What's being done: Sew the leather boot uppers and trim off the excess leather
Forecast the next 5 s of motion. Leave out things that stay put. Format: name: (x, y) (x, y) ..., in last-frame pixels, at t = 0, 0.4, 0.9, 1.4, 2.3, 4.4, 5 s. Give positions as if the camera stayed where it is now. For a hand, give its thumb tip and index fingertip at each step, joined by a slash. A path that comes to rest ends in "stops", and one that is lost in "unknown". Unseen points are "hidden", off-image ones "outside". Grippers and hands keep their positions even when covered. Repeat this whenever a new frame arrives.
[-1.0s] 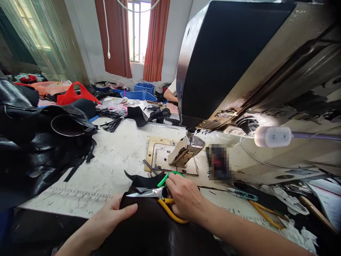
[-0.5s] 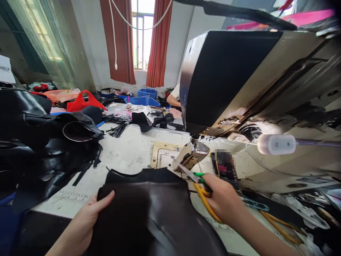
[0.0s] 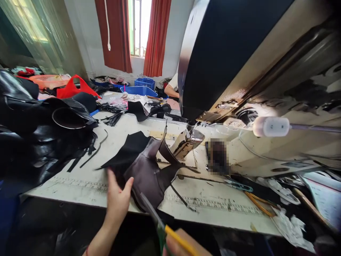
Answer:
scissors with yellow and green handles: (164, 230) (189, 240) (187, 235) (180, 234) (176, 233) (153, 236) (154, 238)
brown and black leather boot upper: (143, 167) (143, 169) (142, 167) (141, 168) (141, 167) hidden (138, 180)
left hand: (132, 179)/(117, 166) (138, 212)/(146, 205) (142, 209)/(149, 204) (140, 210)/(146, 207) (140, 208)/(144, 204) unknown
right hand: (170, 233)/outside (181, 226)/outside (183, 225)/outside (181, 223)/outside (174, 224)/outside (154, 218)/outside (152, 228)/outside

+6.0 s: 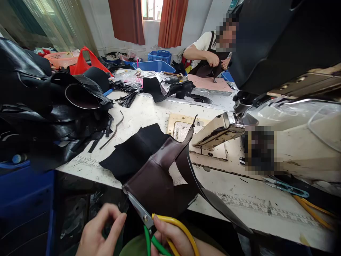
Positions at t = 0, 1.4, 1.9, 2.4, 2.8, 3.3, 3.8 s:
scissors with yellow and green handles: (153, 224) (244, 185) (183, 133) (185, 204) (212, 228) (196, 243) (196, 243)
brown and black leather boot upper: (155, 171) (151, 177) (159, 159) (176, 161) (149, 161) (150, 165) (152, 163)
left hand: (125, 214)/(123, 217) (130, 234)/(131, 210) unknown
right hand: (152, 214)/outside (204, 206)/(197, 175) (198, 149)/(194, 139) (181, 222)/(177, 200) (219, 231)/(197, 248) (201, 221)/outside (202, 220)/outside

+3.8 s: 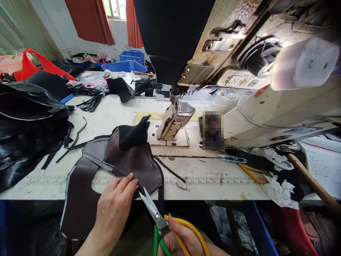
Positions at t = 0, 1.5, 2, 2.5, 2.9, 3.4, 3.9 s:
scissors with yellow and green handles: (164, 228) (161, 225) (158, 221) (156, 217) (150, 213) (147, 208) (142, 211)
brown and black leather boot upper: (115, 165) (116, 164) (114, 165) (109, 172) (109, 172) (106, 172) (105, 176)
left hand: (133, 187)/(136, 180) (138, 191)/(136, 196) (136, 196)/(135, 199) (129, 202)/(132, 212) (127, 206)/(128, 220) (108, 207)/(105, 224) (104, 202)/(108, 202)
right hand: (170, 206)/outside (166, 221)/(164, 254) unknown

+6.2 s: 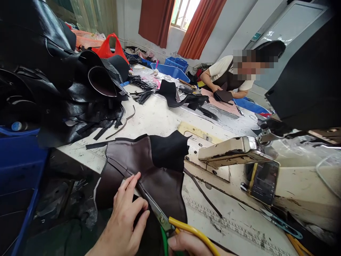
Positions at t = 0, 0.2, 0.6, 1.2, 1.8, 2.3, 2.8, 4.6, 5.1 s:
scissors with yellow and green handles: hidden (170, 226) (167, 217) (168, 215) (165, 216) (162, 215) (161, 215) (154, 218) (148, 211)
brown and black leather boot upper: (145, 174) (145, 173) (144, 173) (144, 171) (143, 171) (144, 170) (144, 169) (147, 173) (155, 174)
left hand: (142, 210)/(144, 214) (141, 210)/(142, 215) (141, 210)/(142, 217) (131, 205)/(128, 213) (134, 208)/(130, 217) (129, 202)/(125, 213) (132, 200)/(124, 214) (127, 198)/(129, 204) (126, 202)/(126, 212)

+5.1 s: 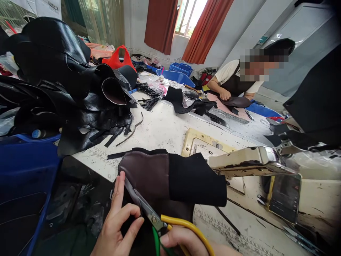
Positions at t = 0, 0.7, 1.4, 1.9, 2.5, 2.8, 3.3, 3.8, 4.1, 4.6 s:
scissors with yellow and green handles: (160, 225) (151, 210) (170, 206) (167, 202) (166, 208) (166, 205) (189, 193) (199, 206) (199, 219) (211, 237)
brown and black leather boot upper: (166, 185) (168, 182) (178, 184) (190, 184) (196, 193) (194, 193) (183, 181) (187, 188) (187, 186) (193, 196)
left hand: (138, 214)/(138, 224) (133, 222)/(129, 235) (143, 240)/(140, 247) (145, 239)/(145, 252) (147, 183)/(141, 193) (144, 186)/(140, 195) (142, 186)/(138, 175) (163, 199)/(158, 186) (172, 210)/(163, 199) (182, 237)/(166, 205)
right hand: (166, 236)/outside (151, 214)/(145, 244) (169, 193)/(166, 243) (164, 190)/(165, 234) (168, 214)/(166, 242) (168, 207)/(170, 243) (189, 182)/(180, 216) (191, 212)/(197, 222) (211, 233)/(211, 225) (230, 240)/(228, 249)

